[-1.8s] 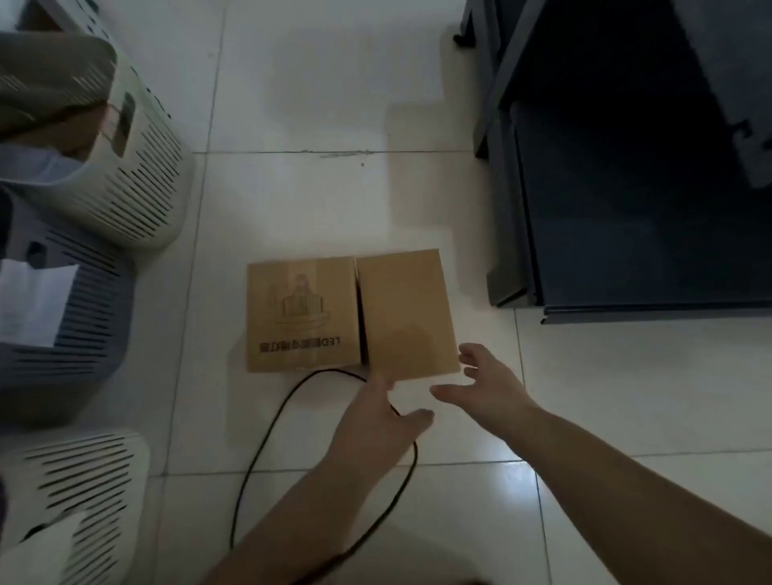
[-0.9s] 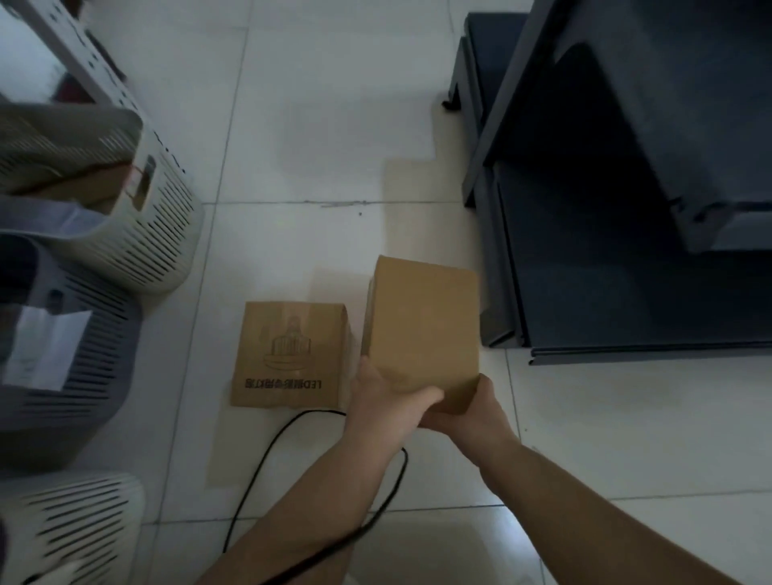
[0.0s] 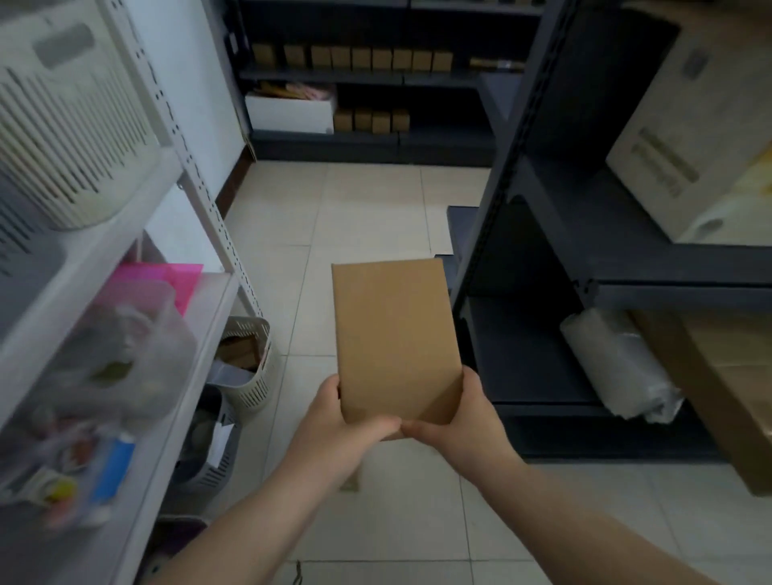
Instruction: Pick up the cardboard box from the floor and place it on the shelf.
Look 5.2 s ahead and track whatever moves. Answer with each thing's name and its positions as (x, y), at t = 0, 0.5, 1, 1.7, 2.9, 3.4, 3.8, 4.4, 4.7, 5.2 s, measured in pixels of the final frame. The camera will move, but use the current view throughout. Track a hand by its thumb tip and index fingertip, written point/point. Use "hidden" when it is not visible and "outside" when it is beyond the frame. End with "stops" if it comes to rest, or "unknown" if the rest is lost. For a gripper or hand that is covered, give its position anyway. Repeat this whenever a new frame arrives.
plain brown cardboard box: (396, 344) (395, 211) outside hidden hidden hidden hidden hidden hidden hidden
left hand: (403, 418)/(375, 369) (378, 326)/(327, 238) unknown
right hand: (398, 419)/(443, 360) (405, 348)/(484, 237) unknown

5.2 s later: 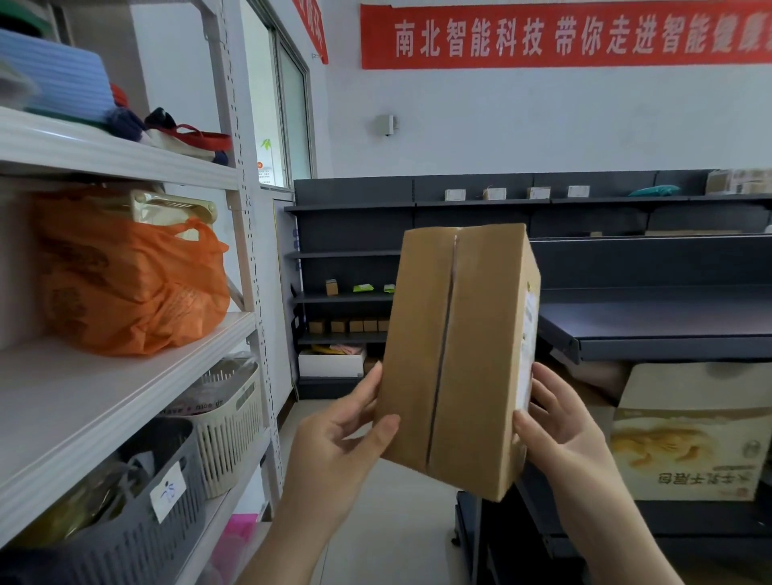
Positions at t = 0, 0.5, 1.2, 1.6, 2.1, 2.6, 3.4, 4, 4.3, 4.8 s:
plain brown cardboard box: (458, 356) (442, 356) (438, 372) (430, 403) (421, 419) (425, 412) (476, 416) (591, 446) (685, 495) outside
left hand: (398, 424)/(383, 363) (362, 408)/(370, 361) (385, 422)/(368, 376) (378, 466)/(370, 404) (373, 452)/(369, 422) (376, 441)/(378, 415) (424, 443)/(423, 409) (544, 532)/(522, 422) outside/(594, 463) outside/(762, 491)
right hand: (506, 420)/(528, 354) (493, 446)/(522, 351) (474, 529)/(503, 381) (473, 447)/(489, 343) (475, 459)/(461, 401) (512, 481)/(488, 436) (534, 517)/(534, 417) (685, 580)/(673, 462) outside outside

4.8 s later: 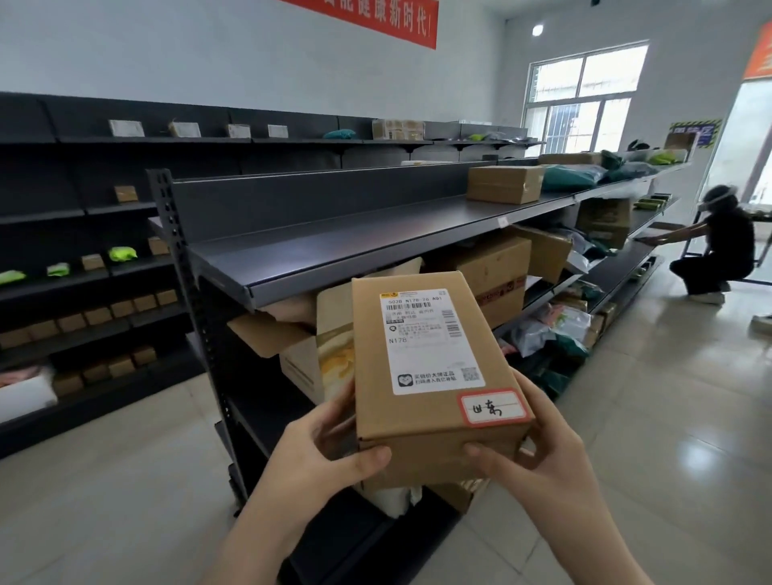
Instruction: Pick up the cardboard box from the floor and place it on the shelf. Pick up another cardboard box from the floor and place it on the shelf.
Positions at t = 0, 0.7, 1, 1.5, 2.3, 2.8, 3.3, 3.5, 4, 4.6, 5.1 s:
plain brown cardboard box: (434, 378) (571, 306) (593, 276) (573, 233) (576, 195) (540, 189) (500, 182) (492, 182) (484, 185) stops
left hand: (396, 482)/(375, 381) (561, 343)/(527, 300) (588, 298)/(547, 262) (559, 257)/(539, 227) (580, 214)/(553, 194) (556, 193)/(526, 180) (512, 180)/(482, 173) (503, 181)/(472, 177) (491, 180)/(467, 178) (494, 182)/(471, 169) (522, 189)/(507, 176)
right hand: (470, 467)/(494, 368) (596, 349)/(627, 297) (608, 315)/(644, 267) (588, 259)/(609, 227) (605, 212)/(602, 189) (563, 207)/(557, 182) (523, 189)/(513, 169) (515, 185)/(505, 168) (506, 184)/(494, 169) (510, 187)/(501, 166) (528, 192)/(521, 167)

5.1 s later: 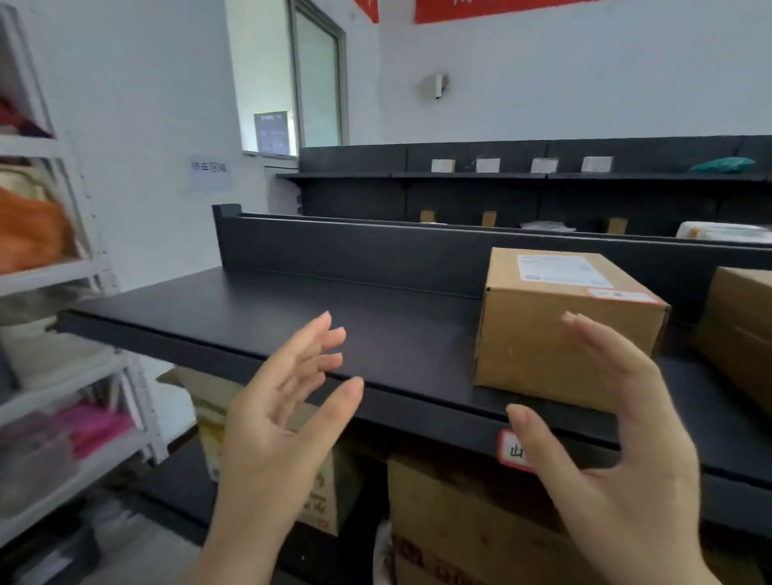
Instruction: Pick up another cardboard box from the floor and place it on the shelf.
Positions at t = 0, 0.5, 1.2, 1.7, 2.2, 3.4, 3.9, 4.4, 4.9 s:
left hand: (382, 383)/(344, 316) outside unknown
right hand: (502, 415)/(560, 308) outside/(281, 491) outside unknown

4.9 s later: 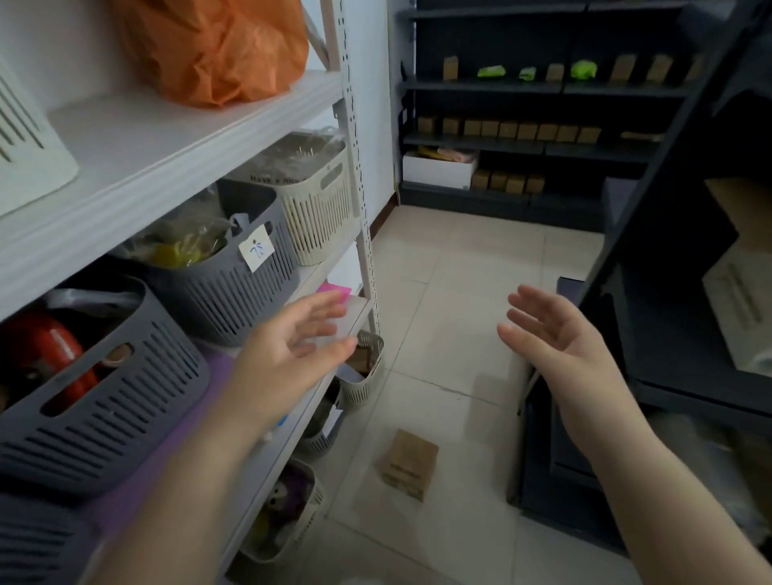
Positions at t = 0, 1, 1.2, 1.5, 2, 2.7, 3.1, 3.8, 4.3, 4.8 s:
cardboard box with LED bulb print: (409, 464) (409, 464) (409, 464) (409, 464) (409, 464) (415, 462) (422, 435) (425, 358) (432, 267) (470, 164)
left hand: (358, 337)/(359, 290) (384, 380)/(383, 352) (398, 401)/(396, 375) (405, 418)/(402, 397) (410, 438)/(407, 421) (405, 458)/(405, 452) (409, 434)/(410, 420) (407, 358)/(407, 341) (407, 259)/(400, 230) (435, 157)/(412, 121)
right hand: (498, 326)/(511, 277) (434, 388)/(455, 362) (431, 404)/(449, 382) (423, 422)/(438, 402) (415, 457)/(431, 441) (414, 471)/(424, 466) (424, 448)/(434, 437) (425, 372)/(444, 355) (431, 286)/(463, 264) (527, 156)/(515, 143)

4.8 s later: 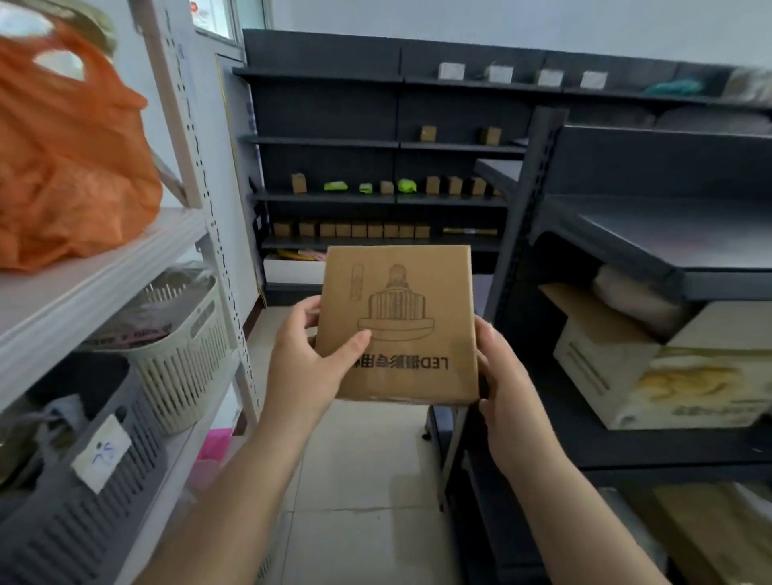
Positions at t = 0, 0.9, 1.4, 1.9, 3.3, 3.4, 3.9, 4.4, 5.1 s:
cardboard box with LED bulb print: (398, 323) (612, 399) (649, 399) (670, 449) hidden hidden hidden hidden outside
left hand: (366, 327)/(329, 287) (452, 360)/(423, 300) (421, 340)/(419, 320) (458, 387)/(454, 362) (389, 367)/(393, 341) (391, 370)/(400, 354) (383, 363)/(405, 344) (518, 440)/(480, 308) (702, 547)/(654, 334)
right hand: (473, 332)/(447, 310) (627, 410)/(643, 335) (678, 452)/(619, 351) (613, 414)/(605, 372) outside/(636, 379) outside/(638, 375) outside/(651, 387) outside/(761, 392) outside

